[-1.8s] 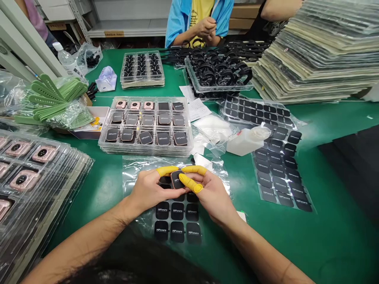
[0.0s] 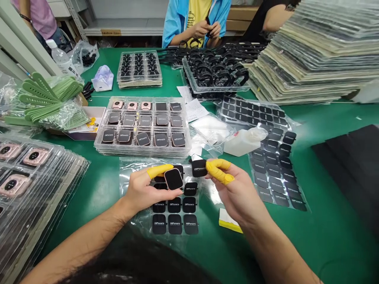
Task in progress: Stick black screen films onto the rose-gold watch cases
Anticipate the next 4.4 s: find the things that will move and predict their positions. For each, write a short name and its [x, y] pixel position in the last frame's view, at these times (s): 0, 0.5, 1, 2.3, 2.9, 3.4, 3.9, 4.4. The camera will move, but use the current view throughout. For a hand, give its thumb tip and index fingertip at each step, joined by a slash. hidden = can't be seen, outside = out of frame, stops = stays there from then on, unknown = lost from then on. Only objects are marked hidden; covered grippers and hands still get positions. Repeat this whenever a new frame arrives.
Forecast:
rose-gold watch case: [174, 179] [173, 179] [182, 187] [193, 196] [194, 195] [192, 196] [191, 194] [190, 193]
black screen film: [199, 168] [180, 169] stops
left hand: [181, 190]/[173, 168] [182, 191]/[174, 167] [188, 205]/[181, 175] [180, 197]/[182, 207] [172, 193]/[183, 199] [176, 194]/[184, 193] [175, 193]/[187, 193] [175, 190]/[187, 184]
right hand: [203, 163]/[205, 167] [196, 164]/[203, 160] [181, 186]/[181, 175] [196, 197]/[198, 192] [199, 198]/[201, 188] [196, 197]/[198, 187] [193, 194]/[198, 188] [194, 194]/[198, 185]

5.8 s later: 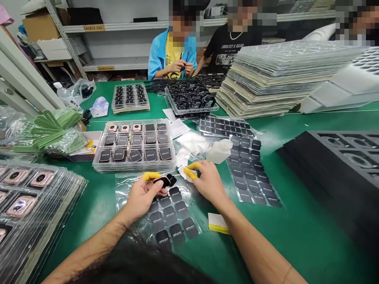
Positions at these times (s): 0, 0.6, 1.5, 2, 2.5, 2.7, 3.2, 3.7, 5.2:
rose-gold watch case: [160, 182] [166, 186] [169, 189] [168, 191] [168, 192] [168, 189] [168, 191] [168, 191] [164, 182]
white cleaning wipe: [187, 173] [168, 193] [173, 199] [172, 199] [171, 199] [173, 199] [171, 198] [171, 198] [172, 186]
left hand: [166, 180]/[161, 179] [163, 189]/[167, 186] [168, 192]/[170, 189] [167, 193]/[169, 191] [167, 194]/[171, 193] [167, 192]/[170, 190] [167, 193]/[170, 191] [166, 192]/[168, 191] [170, 188]/[169, 172]
right hand: [188, 168]/[188, 169] [165, 186]/[166, 183] [173, 191]/[173, 193] [170, 194]/[172, 192] [169, 195]/[171, 194] [170, 194]/[171, 191] [168, 194]/[172, 194] [169, 193]/[173, 194] [173, 184]/[175, 178]

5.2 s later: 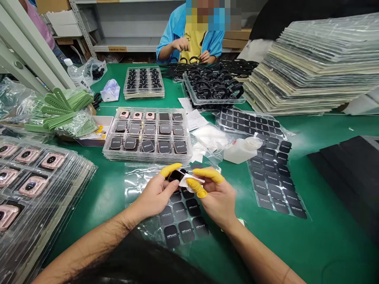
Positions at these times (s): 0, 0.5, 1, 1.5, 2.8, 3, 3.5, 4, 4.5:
rose-gold watch case: [176, 176] [178, 185] [175, 189] [168, 178] [178, 184] stops
white cleaning wipe: [187, 182] [182, 184] [175, 190] [198, 171] [205, 169] stops
left hand: [183, 183]/[182, 166] [185, 198]/[183, 179] [184, 203]/[182, 185] [172, 187]/[166, 170] [179, 193]/[178, 176] stops
right hand: [188, 180]/[191, 174] [185, 181]/[178, 180] [182, 182]/[176, 183] [184, 174]/[181, 168] [177, 183]/[186, 181] stops

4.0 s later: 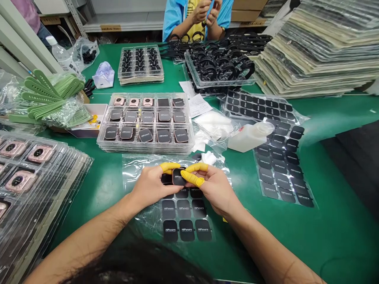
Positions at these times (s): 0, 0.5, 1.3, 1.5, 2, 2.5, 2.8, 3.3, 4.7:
left hand: [178, 186]/[179, 169] [179, 186]/[179, 170] [182, 193]/[180, 176] [185, 192]/[179, 171] [184, 194]/[179, 174] [178, 191]/[184, 175] [180, 194]/[182, 176] [182, 195]/[182, 176] [182, 186]/[186, 173]
right hand: [176, 176]/[185, 174] [176, 174]/[184, 171] [173, 172]/[178, 163] [182, 166]/[177, 162] [168, 189]/[175, 169] [175, 174]/[181, 173] [169, 191]/[177, 170] [171, 188]/[177, 167] unknown

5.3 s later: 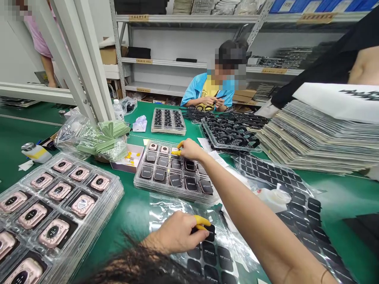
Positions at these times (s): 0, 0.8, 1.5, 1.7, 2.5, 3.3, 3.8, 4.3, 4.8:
rose-gold watch case: [176, 151] [203, 229] [206, 229] stops
white cleaning wipe: [232, 215] [232, 215] [232, 215] [232, 215] [232, 217] [228, 231] [258, 229] [278, 230] [278, 230]
clear sheet of black films: [209, 254] [209, 254] [209, 254] [209, 254] [209, 254] [209, 254] [209, 254] [209, 254] [227, 274]
left hand: [213, 244]/[216, 227] [211, 257]/[205, 219] [207, 243]/[203, 218] [207, 241]/[204, 219] [212, 247]/[205, 222] stops
right hand: [170, 153]/[177, 150] [203, 227]/[205, 215] [209, 225]/[204, 222] [206, 223]/[203, 222] [232, 220]/[231, 216] [211, 224]/[206, 227] [219, 218]/[214, 220] [230, 222]/[225, 208] [221, 224]/[216, 218]

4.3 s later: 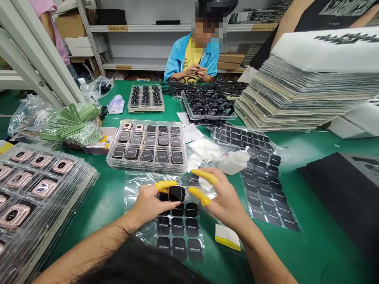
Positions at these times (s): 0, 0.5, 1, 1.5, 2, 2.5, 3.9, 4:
rose-gold watch case: [174, 193] [174, 194] [170, 187] [168, 182] [174, 194] stops
black screen film: hidden hidden hidden [209, 175] [176, 194] stops
clear sheet of black films: [178, 226] [186, 224] [184, 222] stops
right hand: [193, 184]/[190, 174] [187, 187]/[183, 183] [183, 188]/[183, 183] [200, 185]/[202, 186] [173, 191]/[180, 190] stops

